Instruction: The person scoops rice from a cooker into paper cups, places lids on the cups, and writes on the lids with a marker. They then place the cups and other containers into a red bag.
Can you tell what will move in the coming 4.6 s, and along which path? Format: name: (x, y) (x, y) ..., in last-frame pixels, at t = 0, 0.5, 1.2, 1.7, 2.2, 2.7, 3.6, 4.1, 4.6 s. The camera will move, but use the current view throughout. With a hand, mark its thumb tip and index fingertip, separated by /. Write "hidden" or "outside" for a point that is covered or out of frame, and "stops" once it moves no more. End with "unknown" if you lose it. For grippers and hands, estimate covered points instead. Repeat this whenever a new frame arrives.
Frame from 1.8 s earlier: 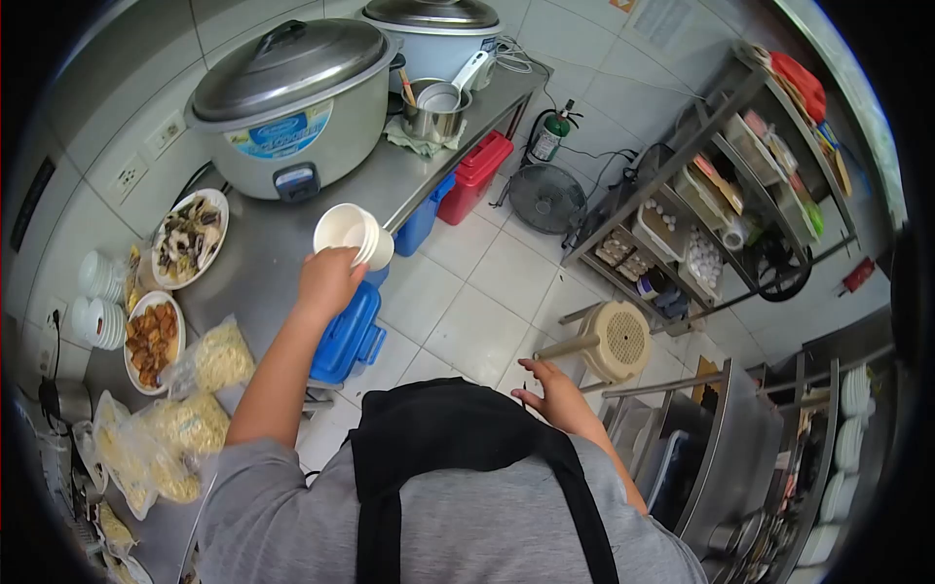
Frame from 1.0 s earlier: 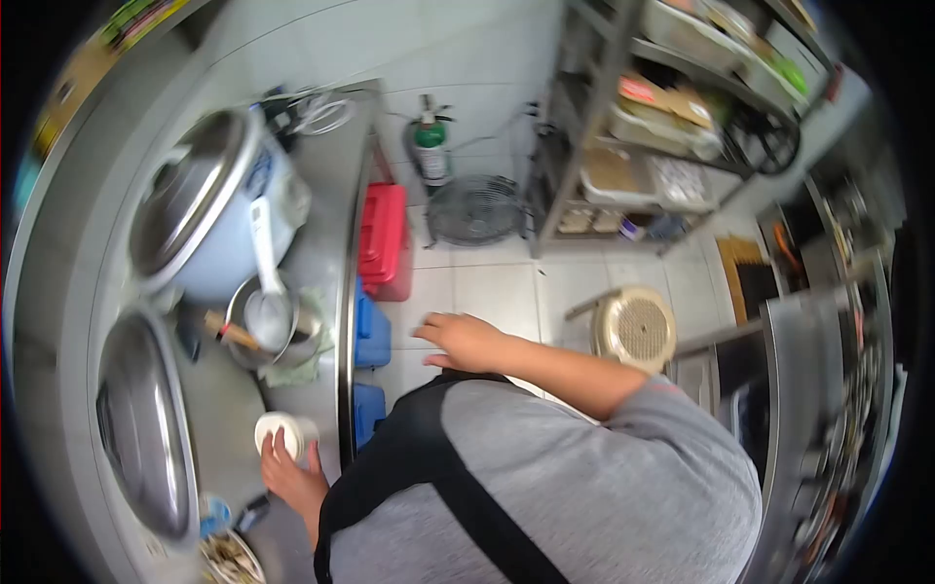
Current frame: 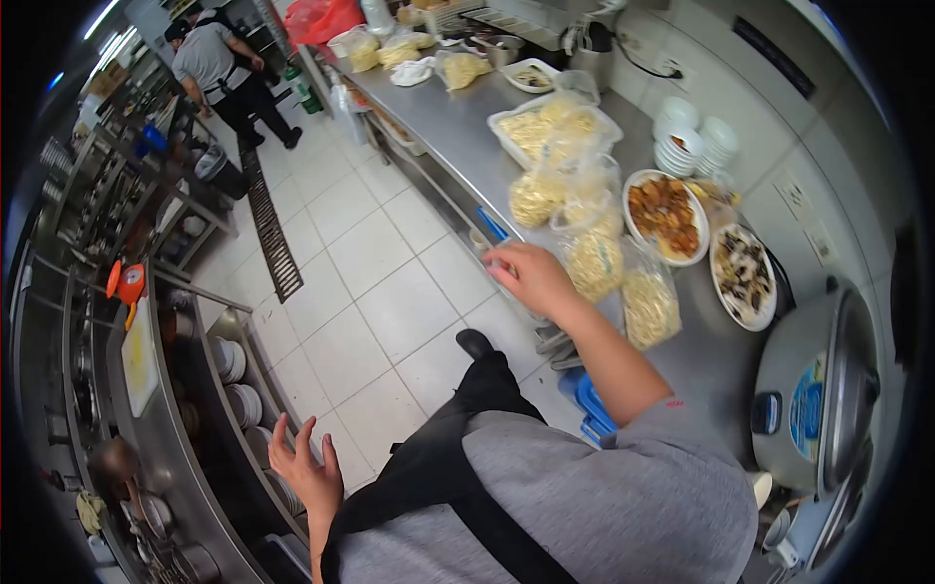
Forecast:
white plastic rice paddle: hidden hidden (494, 20) (370, 44) (443, 335) outside (748, 562) (750, 556) (748, 549)
left hand: (325, 441)/(310, 423) (344, 288)/(334, 271) (333, 259)/(326, 242) (336, 322)/(325, 308) (458, 427)/(468, 423) (644, 575)/(646, 570) (767, 525)/(765, 518) (761, 528)/(762, 516) (757, 528)/(756, 520)
right hand: (494, 268)/(492, 258) (470, 43)/(475, 33) (497, 8)/(503, 10) (391, 65)/(394, 58) (552, 361)/(516, 347) outside (727, 582)/(738, 574) (730, 582)/(743, 566) (733, 565)/(719, 572)

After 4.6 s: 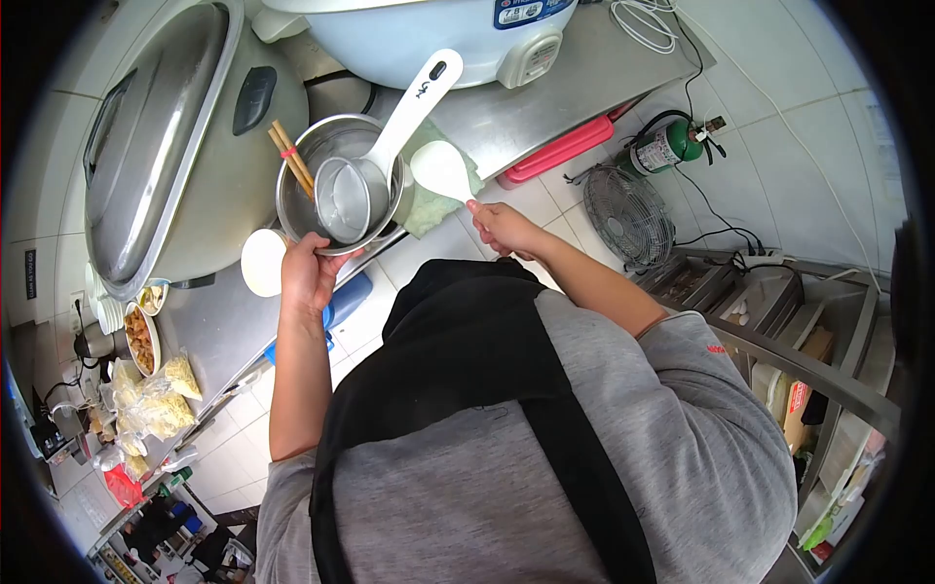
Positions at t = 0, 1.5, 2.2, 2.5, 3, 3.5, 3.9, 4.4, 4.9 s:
white paper cup: (264, 261) (264, 261) (264, 261) (264, 261) (266, 266) (271, 254) (280, 238) (275, 241) (247, 249)
white plastic rice paddle: (443, 172) outside hidden hidden hidden outside outside outside outside
steel rice cooker lid with white handle: outside outside outside (172, 84) stops
small steel pot with ladle and chopsticks: (342, 184) (370, 157) (372, 148) (368, 149) (377, 145) stops
left hand: (322, 239)/(329, 225) (345, 202)/(336, 169) (342, 190)/(323, 172) (332, 201)/(328, 192) (249, 273)/(238, 272) (243, 265)/(239, 268) (261, 256)/(251, 262) (263, 262)/(260, 268) (244, 277)/(237, 260)
right hand: (470, 202)/(479, 231) outside unknown

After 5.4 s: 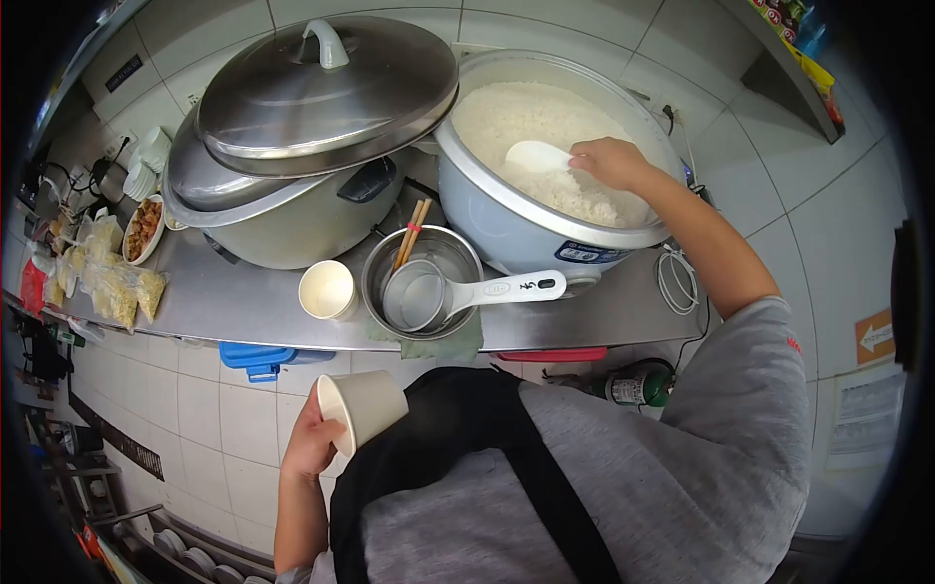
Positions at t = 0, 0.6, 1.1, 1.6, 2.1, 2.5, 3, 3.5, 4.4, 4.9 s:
white paper cup: (359, 409) (472, 154) (555, 95) (529, 54) (536, 71) (560, 93) (546, 99) (552, 92) (535, 99) (541, 110)
white plastic rice paddle: (539, 156) (594, 191) (616, 92) (571, 174) (579, 193) (584, 68) (570, 197) (582, 76) (584, 83) (607, 64)
left hand: (346, 426)/(343, 377) (424, 116)/(433, 107) (535, 47)/(545, 79) (500, 1)/(495, 21) (542, 38)/(513, 30) (526, 54)/(523, 80) (534, 61)/(516, 71) (527, 49)/(526, 64) (491, 61)/(504, 81) (493, 66)/(515, 91)
right hand: (579, 155)/(585, 155) (625, 177)/(640, 195) (648, 95)/(654, 97) (600, 175)/(619, 179) (603, 184)/(612, 201) (634, 105)/(630, 90) (610, 201)/(626, 202) (633, 142)/(618, 103) (600, 175)/(600, 140) (646, 144)/(643, 114)

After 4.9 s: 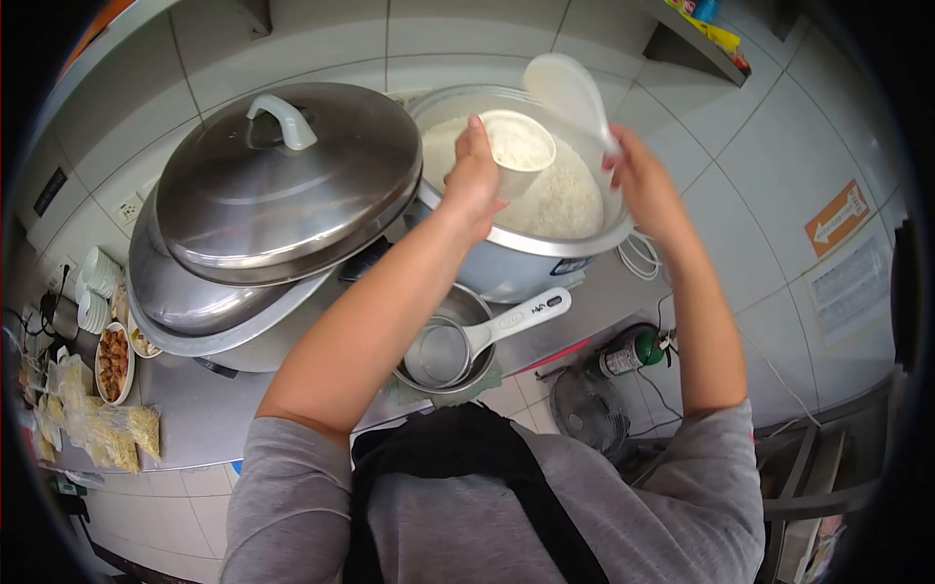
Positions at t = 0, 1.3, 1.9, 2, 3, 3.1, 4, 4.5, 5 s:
white paper cup: (513, 152) (518, 152) (541, 149) (544, 152) (507, 144) (508, 142) (525, 162) (423, 296) (232, 425)
white plastic rice paddle: (568, 99) (526, 130) (562, 128) (583, 133) (564, 210) (567, 212) (536, 138) (620, 72) (566, 127)
left hand: (471, 122)/(482, 138) (478, 105)/(494, 124) (498, 112)/(507, 124) (500, 118)/(509, 126) (471, 107)/(462, 110) (473, 110)/(461, 115) (486, 114)/(485, 129) (332, 273)/(403, 250) (211, 432)/(221, 426)
right hand: (616, 164)/(606, 137) (590, 183)/(568, 148) (625, 199)/(612, 164) (636, 196)/(624, 161) (595, 202)/(599, 218) (598, 202)/(602, 216) (601, 194)/(582, 164) (657, 141)/(640, 119) (607, 165)/(596, 153)

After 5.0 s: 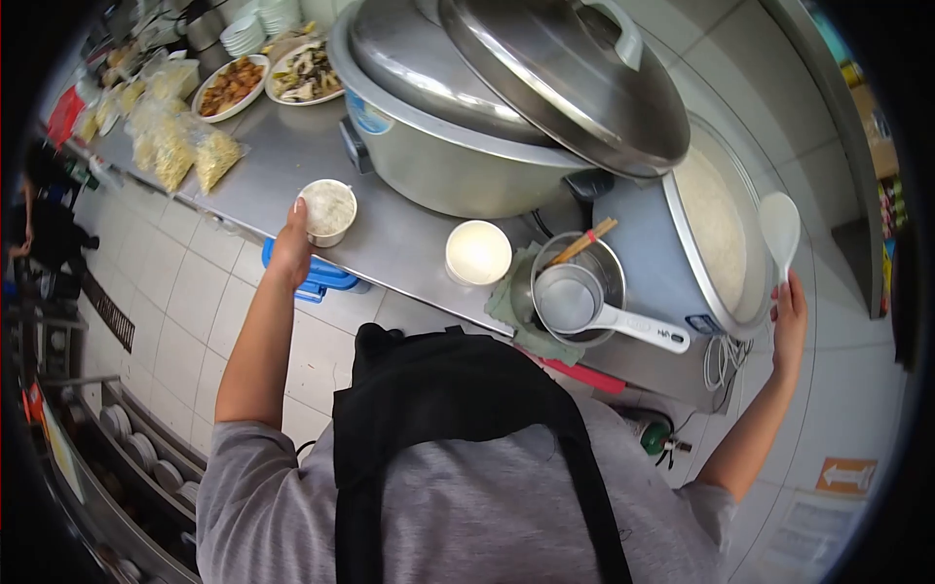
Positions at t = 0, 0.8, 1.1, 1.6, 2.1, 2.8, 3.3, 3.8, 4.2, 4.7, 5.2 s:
white paper cup: (326, 212) (343, 199) stops
white paper cup: (478, 253) (495, 251) (487, 252) (485, 255) (617, 300) (751, 202) (763, 183) (756, 196) (750, 177) (752, 176) (743, 210)
white plastic rice paddle: (780, 234) (698, 238) (736, 231) (714, 251) (710, 270) (740, 274) (710, 277) (783, 198) (703, 240) (747, 260) (767, 208)
left hand: (301, 201)/(308, 205) (468, 231)/(466, 220) (460, 231)/(456, 224) (449, 232)/(452, 222) (603, 283)/(627, 261) (760, 162)/(732, 171) (779, 149)/(750, 143) (757, 152)/(732, 163) (741, 134)/(713, 138) (754, 136)/(735, 126) (744, 152)/(724, 154)
right hand: (785, 283)/(782, 269) (727, 245)/(730, 244) (750, 235)/(754, 236) (731, 267)/(735, 276) (727, 283)/(722, 296) (758, 283)/(763, 287) (726, 289)/(727, 305) (796, 240)/(795, 242) (724, 257)/(727, 263) (769, 272)/(759, 285) (776, 278)/(784, 237)

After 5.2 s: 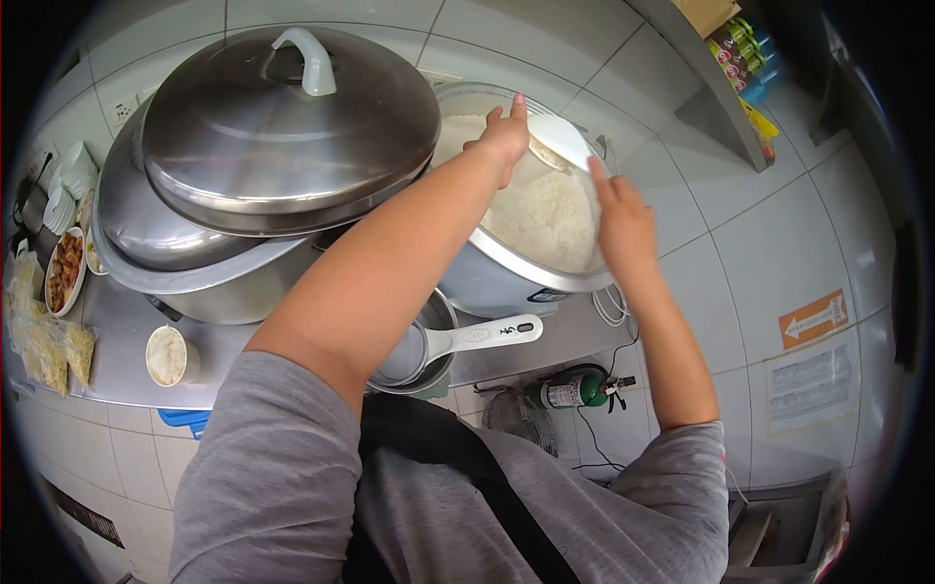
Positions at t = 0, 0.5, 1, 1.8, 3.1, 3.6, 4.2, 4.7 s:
white paper cup: (539, 158) (544, 141) (538, 144) (528, 131) (536, 147) (547, 151) (241, 363) (124, 382)
white plastic rice paddle: (562, 142) (572, 141) (604, 147) (587, 174) (587, 139) (565, 139) (689, 188) (648, 166)
left hand: (514, 97)/(498, 110) (514, 95)/(496, 104) (514, 95)/(490, 102) (497, 86)/(465, 99) (495, 94)/(475, 109) (503, 99)/(483, 110) (115, 331)/(205, 303) (97, 392)/(117, 377)
right hand: (609, 209)/(597, 162) (602, 204)/(598, 168) (629, 205)/(621, 169) (614, 199)/(611, 189) (619, 206)/(618, 174) (593, 226)/(597, 185) (661, 257)/(667, 235) (629, 238)/(627, 217)

